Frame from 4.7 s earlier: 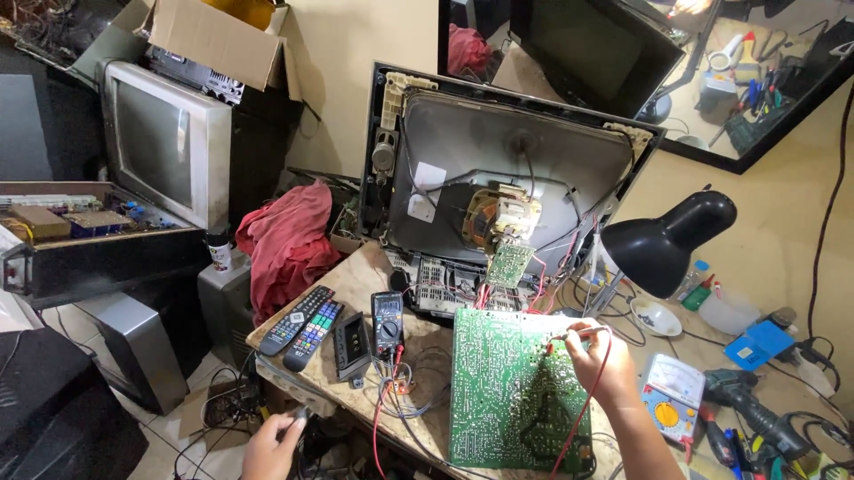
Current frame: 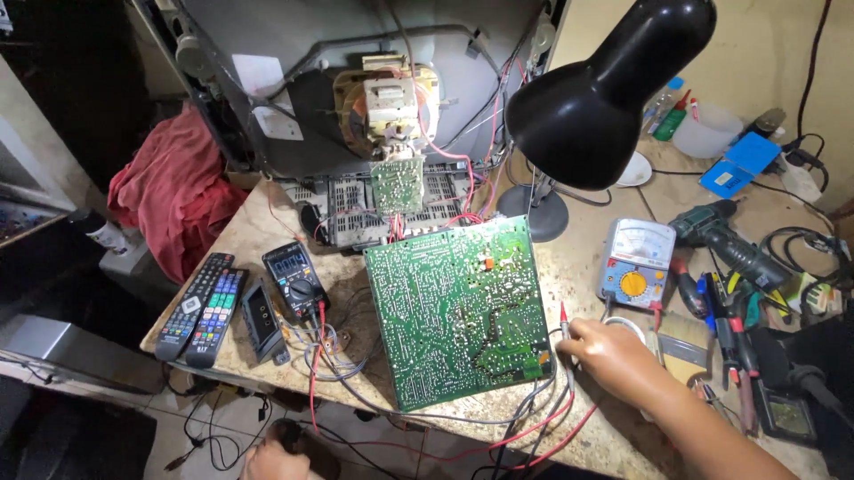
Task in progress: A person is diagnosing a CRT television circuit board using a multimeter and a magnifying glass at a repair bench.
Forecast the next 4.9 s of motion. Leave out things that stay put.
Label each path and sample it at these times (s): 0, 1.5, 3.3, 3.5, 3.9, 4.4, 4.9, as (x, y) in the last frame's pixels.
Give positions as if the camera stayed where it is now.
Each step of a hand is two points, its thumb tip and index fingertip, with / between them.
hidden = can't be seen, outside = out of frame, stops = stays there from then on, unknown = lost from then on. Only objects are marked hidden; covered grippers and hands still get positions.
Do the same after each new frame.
red multimeter test probe: (566, 341) (581, 267) (625, 300) (656, 342) (657, 349) (613, 315) (565, 273)
white magnifying glass: (632, 335) (632, 335) hidden (634, 355) (626, 354) (563, 283) (516, 268)
black power plug: (286, 433) (273, 450) hidden hidden (286, 432) stops
left hand: (298, 452)/(284, 439) (286, 452)/(267, 455) unknown
right hand: (589, 357)/(561, 345) (581, 276)/(583, 259) (610, 295)/(608, 285) (612, 361)/(638, 355) (617, 375)/(645, 365) (578, 317)/(595, 309) (531, 300)/(546, 300)

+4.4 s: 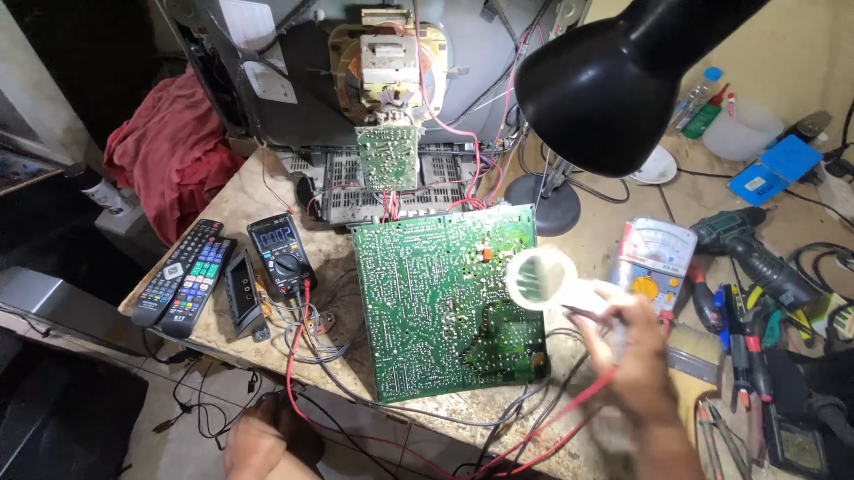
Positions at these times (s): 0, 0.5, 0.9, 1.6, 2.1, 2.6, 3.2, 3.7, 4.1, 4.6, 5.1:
red multimeter test probe: (619, 327) (571, 276) (567, 284) (559, 282) (549, 290) (544, 298) (569, 294) (574, 294) (572, 294) (574, 295) (587, 296)
white magnifying glass: (567, 288) (519, 271) (518, 280) (507, 285) (498, 295) (493, 308) (518, 313) (520, 311) (517, 312) (521, 315) (532, 313)
left hand: (290, 409)/(281, 407) (280, 392)/(269, 418) (279, 408)/(269, 418) (278, 410)/(263, 426) (272, 405)/(265, 421) (273, 406)/(265, 421) (265, 420)/(256, 440) (265, 408)/(260, 422) (264, 427)/(257, 440) stops
right hand: (580, 325)/(600, 319) (531, 302)/(547, 304) (523, 311)/(543, 311) (516, 303)/(538, 310) (513, 313)/(529, 319) (513, 321)/(525, 326) (538, 325)/(555, 324) (541, 323)/(558, 322) (540, 322)/(556, 323) (542, 324)/(560, 325) (550, 324)/(568, 324)

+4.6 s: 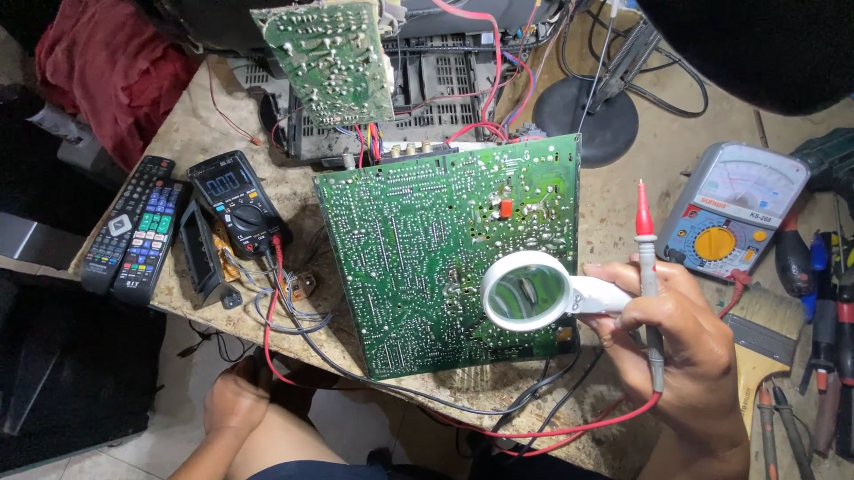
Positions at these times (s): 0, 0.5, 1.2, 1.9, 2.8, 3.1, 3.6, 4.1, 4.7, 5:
red multimeter test probe: (649, 281) (669, 284) (721, 334) (573, 331) (572, 328) (574, 324) (580, 311) (589, 294) stops
white magnifying glass: (560, 293) (576, 290) (654, 314) (671, 338) stops
black power plug: (259, 369) (258, 365) (261, 366) (255, 365) (255, 365) (255, 365) (233, 352) (188, 328) (198, 335) (204, 334)
left hand: (263, 382)/(262, 393) (266, 378)/(265, 392) (265, 384)/(260, 391) (260, 380)/(254, 373) (261, 378)/(252, 379) (261, 378)/(253, 378) (233, 364)/(232, 359) (185, 337)/(187, 325) (190, 347)/(196, 338) (207, 344)/(211, 334)
right hand: (593, 316)/(622, 326) (604, 317)/(633, 324) (663, 336)/(682, 322) (560, 318)/(556, 306) (558, 318)/(550, 304) (557, 316)/(552, 301) (567, 299)/(563, 290) (572, 287)/(572, 277) stops

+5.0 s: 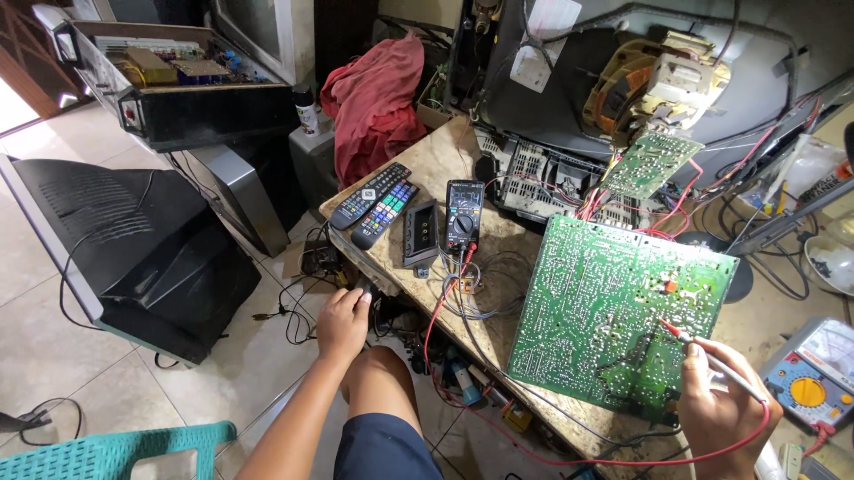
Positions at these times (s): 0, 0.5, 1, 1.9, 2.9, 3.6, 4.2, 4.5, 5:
red multimeter test probe: (714, 361) (709, 362) (707, 362) (712, 363) (709, 361) (710, 364) (712, 324) stops
right hand: (698, 350)/(699, 345) (695, 352)/(696, 346) (693, 353)/(693, 348) (696, 352)/(697, 349) (694, 351)/(696, 349) (696, 350)/(697, 346) (693, 328)/(695, 306) (722, 337)/(698, 306) (693, 322)/(694, 307)

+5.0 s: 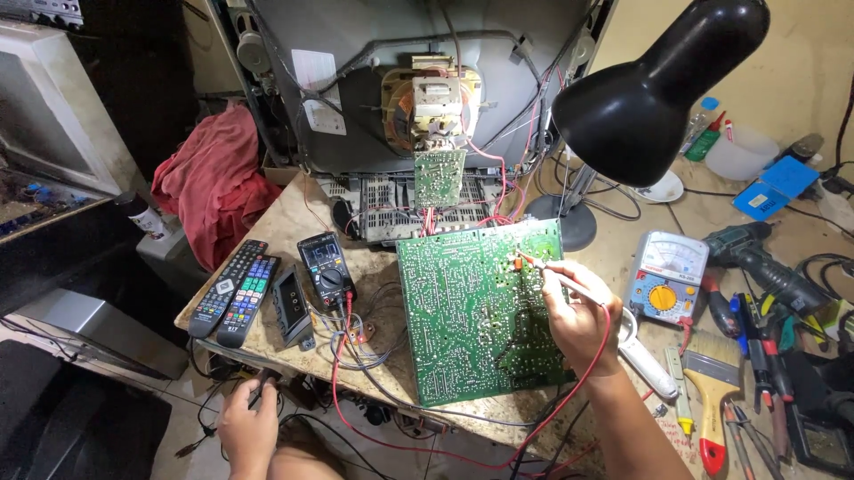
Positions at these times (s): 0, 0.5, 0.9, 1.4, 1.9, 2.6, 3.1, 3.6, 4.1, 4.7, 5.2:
red multimeter test probe: (563, 279) (562, 277) (564, 278) (565, 277) (544, 276) (499, 232) (497, 228) (498, 227) (494, 227) (489, 225) (487, 225)
left hand: (268, 384)/(260, 384) (270, 386)/(261, 383) (271, 386)/(264, 382) (273, 380)/(268, 382) (274, 382)/(267, 384) (272, 379)/(265, 384) (281, 391)/(277, 388) (284, 401)/(278, 387) (270, 381)/(264, 384) stops
right hand: (548, 285)/(544, 272) (550, 278)/(544, 271) (553, 283)/(549, 268) (550, 280)/(545, 266) (532, 274)/(525, 260) (497, 236)/(496, 225) (497, 234)/(496, 220) (498, 234)/(495, 220) (491, 235)/(486, 221) stops

